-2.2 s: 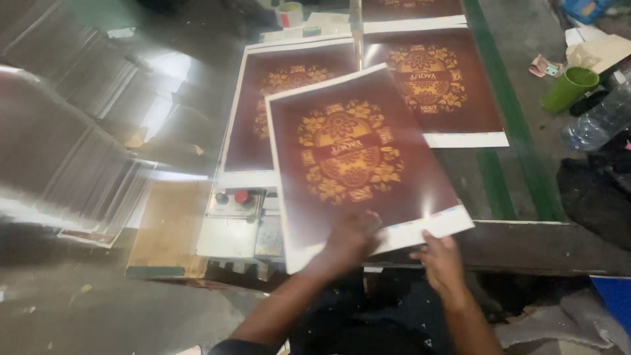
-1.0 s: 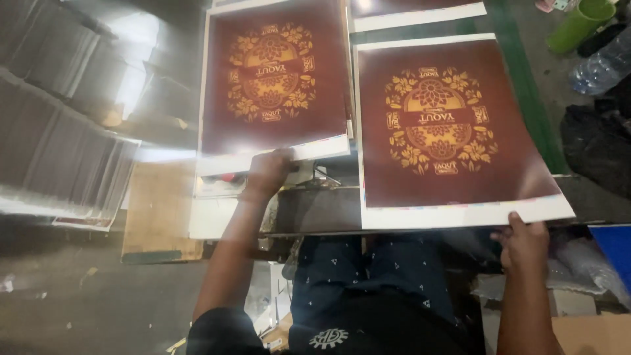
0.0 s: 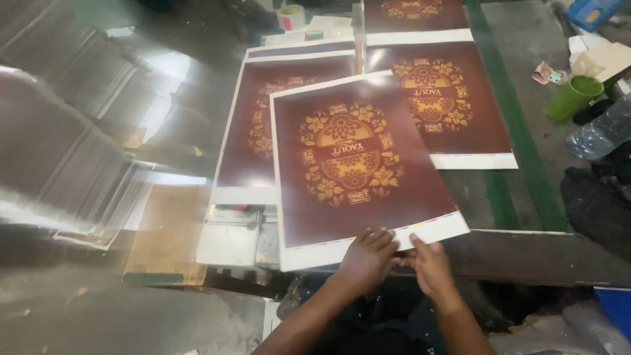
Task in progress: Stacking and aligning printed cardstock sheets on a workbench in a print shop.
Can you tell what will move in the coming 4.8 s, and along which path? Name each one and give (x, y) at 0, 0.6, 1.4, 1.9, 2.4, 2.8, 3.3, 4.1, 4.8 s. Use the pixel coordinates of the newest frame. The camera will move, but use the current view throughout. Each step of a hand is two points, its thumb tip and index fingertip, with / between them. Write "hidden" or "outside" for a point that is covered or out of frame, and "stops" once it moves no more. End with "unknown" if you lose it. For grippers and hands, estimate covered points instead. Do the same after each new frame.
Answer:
maroon and gold printed sheet: (352, 155) (446, 187) (451, 149) (458, 103) (458, 103) (458, 103) (458, 103) hidden hidden
maroon and gold printed sheet: (262, 113) (262, 113) (291, 120) (317, 125) (366, 162) (437, 168) (451, 195) (425, 72) (425, 72)
maroon and gold printed sheet: hidden hidden hidden (283, 124) (283, 124) (283, 124) (297, 125) (335, 124) (404, 166)
left hand: (393, 256)/(392, 239) (308, 192)/(309, 179) (291, 195)/(296, 189) (323, 211)/(328, 197) (365, 244)/(364, 229) (317, 210)/(310, 184) (303, 189)/(304, 184) (321, 206)/(322, 196) (322, 181)/(313, 159)
right hand: (411, 238)/(404, 236) (541, 286)/(544, 273) (501, 229)/(505, 221) (452, 261)/(450, 249) (433, 249)/(433, 240) (524, 272)/(531, 255) (535, 322)/(540, 306) (492, 245)/(503, 236) (509, 252)/(514, 236)

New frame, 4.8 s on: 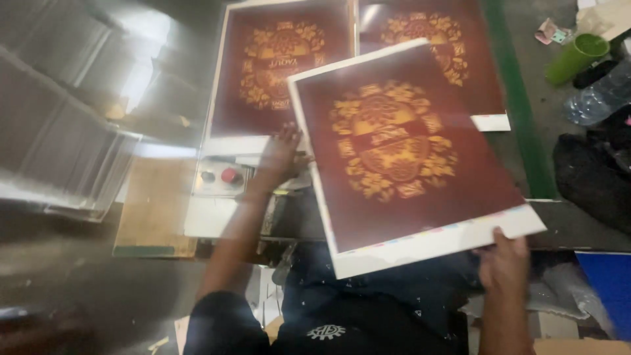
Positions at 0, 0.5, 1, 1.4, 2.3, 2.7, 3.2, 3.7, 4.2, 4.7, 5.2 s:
maroon and gold printed sheet: (392, 143) (433, 162) (436, 151) (437, 109) (430, 12) (430, 12) (430, 12) (430, 12) (430, 12) hidden hidden
maroon and gold printed sheet: (279, 61) (279, 61) (293, 62) (292, 70) (379, 124) (441, 155) (439, 152) (428, 38) stops
maroon and gold printed sheet: hidden hidden (331, 116) (331, 116) (331, 116) (281, 66) (279, 80) (280, 69) (354, 119) (432, 147) (455, 165)
left hand: (308, 156)/(298, 132) (297, 153)/(287, 146) (277, 134)/(274, 142) (264, 142)/(268, 141) (328, 166)/(327, 162) (301, 162)/(295, 136) (284, 161)/(285, 154) (266, 144)/(269, 135) (382, 225)/(384, 207) (315, 177)/(304, 149) (293, 145)/(292, 139)
right hand: (496, 229)/(502, 212) (534, 269)/(537, 260) (520, 257)/(526, 247) (506, 200)/(510, 190) (451, 213)/(455, 201) (521, 261)/(525, 248) (508, 264)/(512, 254) (501, 219)/(505, 214) (397, 221)/(393, 212) (518, 250)/(523, 238) (541, 277)/(542, 273)

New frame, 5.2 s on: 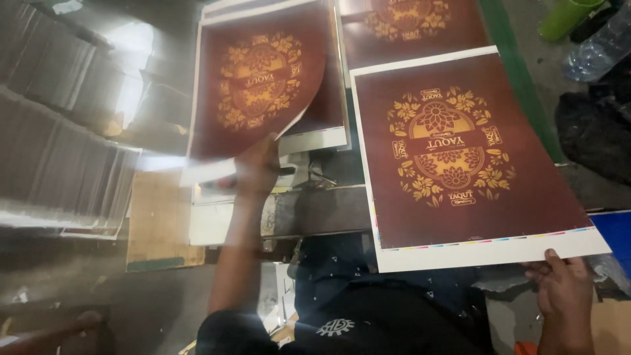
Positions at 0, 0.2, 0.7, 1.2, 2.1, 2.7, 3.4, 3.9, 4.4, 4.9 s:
maroon and gold printed sheet: (450, 148) (443, 146) (431, 116) (410, 13) (410, 13) (410, 13) hidden hidden hidden hidden
maroon and gold printed sheet: (258, 81) (265, 97) (270, 114) (311, 115) (456, 136) (457, 137) (451, 77) stops
maroon and gold printed sheet: (327, 108) (327, 108) (327, 108) (327, 108) (327, 108) (266, 69) (265, 61) (341, 132) (437, 150) (453, 148)
left hand: (279, 144)/(277, 139) (282, 163)/(283, 159) (287, 173)/(288, 164) (332, 186)/(331, 175) (303, 163)/(287, 136) (287, 155)/(283, 143) (281, 147)/(282, 132) (385, 209)/(382, 197) (291, 170)/(284, 139) (287, 149)/(280, 145)
right hand: (548, 250)/(548, 245) (542, 245)/(541, 239) (512, 206)/(513, 197) (472, 203)/(475, 189) (542, 235)/(546, 225) (541, 241)/(543, 229) (505, 204)/(516, 192) (431, 206)/(427, 197) (541, 242)/(544, 228) (553, 250)/(556, 244)

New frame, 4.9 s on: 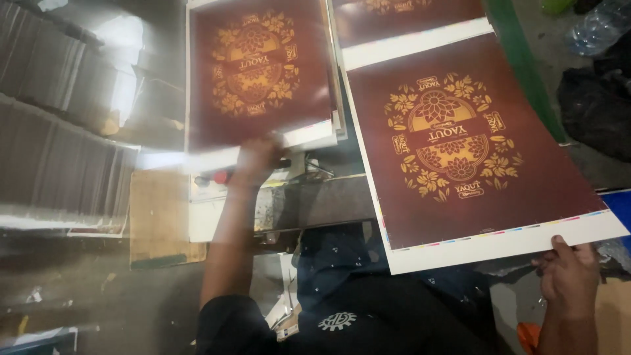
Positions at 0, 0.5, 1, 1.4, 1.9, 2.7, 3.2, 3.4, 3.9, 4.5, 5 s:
maroon and gold printed sheet: (452, 138) (438, 109) (444, 56) (444, 56) (444, 56) (444, 56) hidden hidden hidden hidden hidden
maroon and gold printed sheet: (254, 65) (258, 78) (288, 99) (354, 123) (440, 128) (438, 125) (427, 73) stops
maroon and gold printed sheet: hidden (250, 68) (250, 68) (250, 68) (250, 68) (252, 73) (254, 70) (287, 96) (369, 122) (457, 144) (439, 137)
maroon and gold printed sheet: hidden hidden hidden hidden hidden (320, 123) (320, 123) (320, 123) (320, 123) (250, 68) (253, 74)
left hand: (284, 144)/(276, 140) (275, 148)/(276, 139) (330, 177)/(329, 161) (382, 200)/(382, 187) (297, 170)/(287, 142) (268, 145)/(264, 135) (268, 146)/(269, 133) (331, 177)/(330, 165) (328, 171)/(326, 166) (274, 138)/(274, 137) (282, 150)/(279, 145)
right hand: (556, 236)/(560, 231) (516, 196)/(520, 187) (463, 195)/(463, 183) (431, 194)/(426, 183) (539, 221)/(539, 209) (526, 226)/(527, 212) (509, 191)/(519, 179) (455, 203)/(457, 189) (462, 193)/(462, 181) (562, 236)/(567, 224) (535, 230)/(537, 223)

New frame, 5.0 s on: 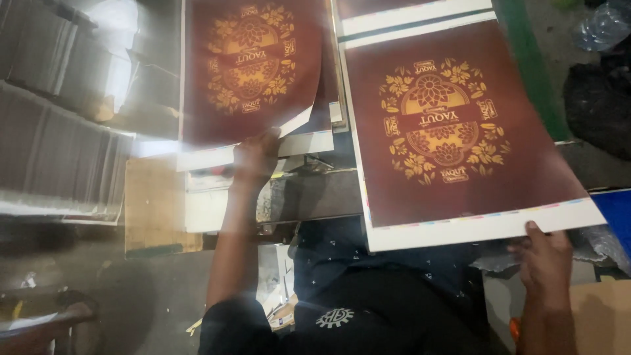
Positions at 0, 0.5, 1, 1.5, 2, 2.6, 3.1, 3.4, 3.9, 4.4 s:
maroon and gold printed sheet: (442, 123) (423, 19) (423, 19) (423, 19) (423, 19) hidden hidden hidden hidden hidden
maroon and gold printed sheet: (251, 59) (239, 51) (320, 107) (432, 120) (450, 129) (430, 101) (435, 51) stops
maroon and gold printed sheet: (321, 118) (321, 118) (321, 118) (321, 118) (252, 69) (255, 83) (304, 105) (346, 111) (437, 126) (449, 127)
maroon and gold printed sheet: hidden hidden hidden hidden (328, 93) (328, 93) (328, 93) (328, 93) (328, 93) (251, 56)
left hand: (280, 140)/(277, 134) (254, 130)/(249, 117) (400, 215)/(394, 191) (296, 157)/(287, 128) (279, 136)/(280, 132) (285, 150)/(287, 143) (371, 188)/(361, 183) (381, 198)/(378, 187) (296, 149)/(281, 126) (257, 125)/(258, 131)
right hand: (530, 224)/(532, 218) (511, 182)/(521, 172) (402, 189)/(394, 181) (532, 215)/(535, 202) (547, 233)/(551, 221) (510, 193)/(512, 183) (422, 203)/(414, 188) (427, 194)/(424, 187) (533, 225)/(537, 213) (543, 231)/(543, 222)

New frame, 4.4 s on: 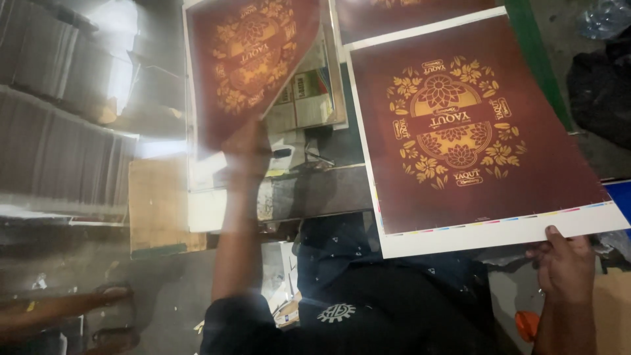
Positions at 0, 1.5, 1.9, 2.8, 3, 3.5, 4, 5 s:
maroon and gold printed sheet: (454, 123) (350, 54) (350, 54) hidden hidden hidden hidden hidden
maroon and gold printed sheet: (252, 54) (301, 118) (402, 122) (414, 108) (411, 88) (420, 14) stops
left hand: (259, 123)/(261, 129) (333, 176)/(327, 169) (204, 141)/(196, 142) (203, 141)/(199, 141) (200, 144)/(196, 144) (202, 149)/(192, 148) (196, 151)/(186, 151) (204, 143)/(192, 143)
right hand: (551, 229)/(550, 219) (431, 184)/(432, 171) (523, 210)/(526, 199) (517, 202)/(523, 188) (510, 175)/(514, 162) (530, 156)/(536, 147) (365, 152)/(360, 138) (355, 150)/(349, 140)

